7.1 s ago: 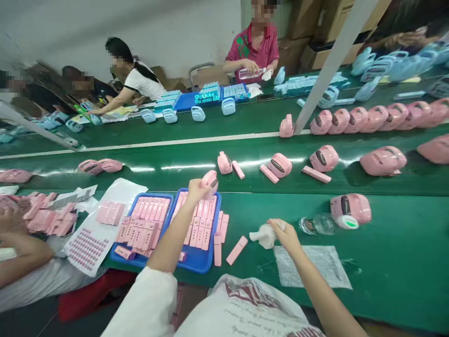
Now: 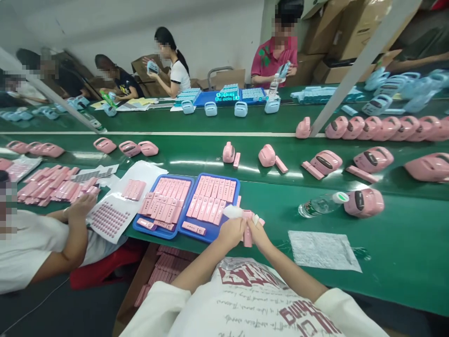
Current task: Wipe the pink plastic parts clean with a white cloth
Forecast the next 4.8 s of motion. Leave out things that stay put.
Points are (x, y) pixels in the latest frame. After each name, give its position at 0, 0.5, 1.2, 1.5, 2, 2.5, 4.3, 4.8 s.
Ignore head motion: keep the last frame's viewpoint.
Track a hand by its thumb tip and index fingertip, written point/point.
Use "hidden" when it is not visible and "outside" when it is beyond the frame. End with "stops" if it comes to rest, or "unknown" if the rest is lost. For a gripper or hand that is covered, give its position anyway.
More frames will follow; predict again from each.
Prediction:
white cloth: (237, 213) (233, 216) (227, 221) (238, 207) (255, 207) (242, 200) (259, 193) (265, 208)
flat pink plastic strips: (248, 230) (252, 209) stops
flat pink plastic strips: (194, 227) (198, 229) (221, 229) (234, 229) (227, 222) (235, 225) (245, 210) (254, 207)
left hand: (247, 222)/(244, 228) (205, 225)/(202, 221) unknown

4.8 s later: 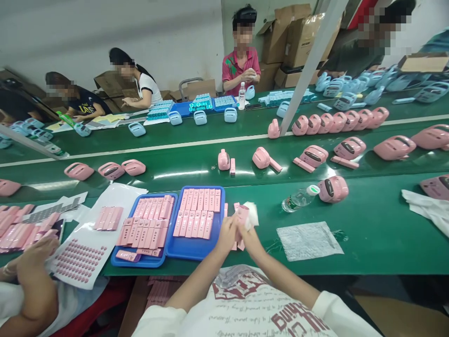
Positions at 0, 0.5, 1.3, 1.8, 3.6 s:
white cloth: (250, 214) (258, 210) (250, 203) (235, 208) (231, 221)
flat pink plastic strips: (241, 215) (250, 211) hidden hidden hidden
flat pink plastic strips: hidden hidden (229, 226) (229, 242) hidden
left hand: (238, 219)/(239, 215) (214, 232)/(213, 222) (226, 217)/(239, 224) (224, 209)/(236, 218) unknown
right hand: (240, 223)/(231, 220) (260, 204)/(257, 208) (252, 203)/(245, 195) (231, 237)/(218, 228) (237, 237)/(227, 233)

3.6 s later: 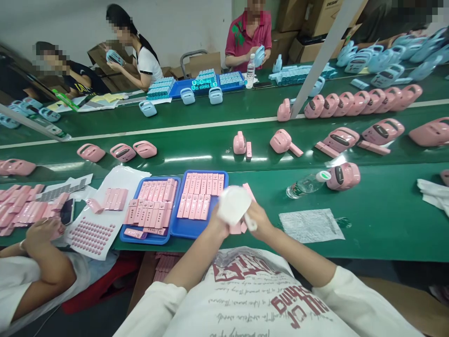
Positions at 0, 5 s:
white cloth: (234, 205) (342, 183)
right hand: (241, 220)/(231, 216) (347, 169)/(346, 172)

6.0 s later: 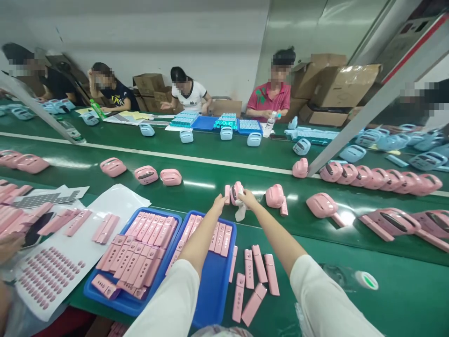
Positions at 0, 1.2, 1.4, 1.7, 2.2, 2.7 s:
white cloth: hidden (278, 297) (264, 301) (272, 305) (283, 331) (356, 280)
clear plastic bottle: (347, 278) (347, 278) (347, 278) (347, 278) (347, 278) (333, 289)
flat pink plastic strips: (227, 194) (307, 309) stops
left hand: (228, 192)/(227, 192) (279, 293)/(268, 279) (269, 288)/(259, 274) (267, 322)/(257, 309) (250, 308)/(257, 297) (213, 271)/(206, 259)

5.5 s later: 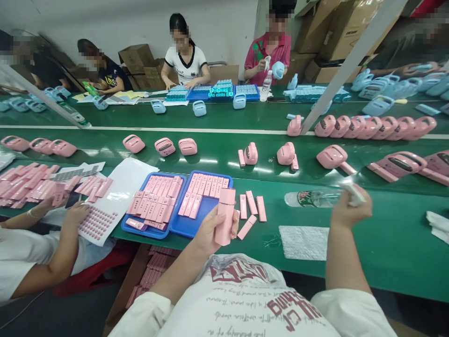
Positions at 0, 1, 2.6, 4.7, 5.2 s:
white cloth: (353, 193) (229, 212) (225, 215) hidden (362, 217)
clear plastic bottle: (312, 198) (312, 198) (312, 198) hidden (363, 196)
pink speaker casing with handle: (187, 146) (187, 146) (187, 146) (200, 147) (212, 169)
flat pink plastic strips: (225, 216) hidden (223, 191) hidden hidden
left hand: (228, 213)/(233, 209) (201, 203)/(237, 203) (220, 189)/(235, 202) (202, 146)/(199, 144) (206, 157)/(204, 156)
right hand: (341, 189)/(342, 184) (232, 223)/(218, 202) (235, 227)/(221, 213) unknown

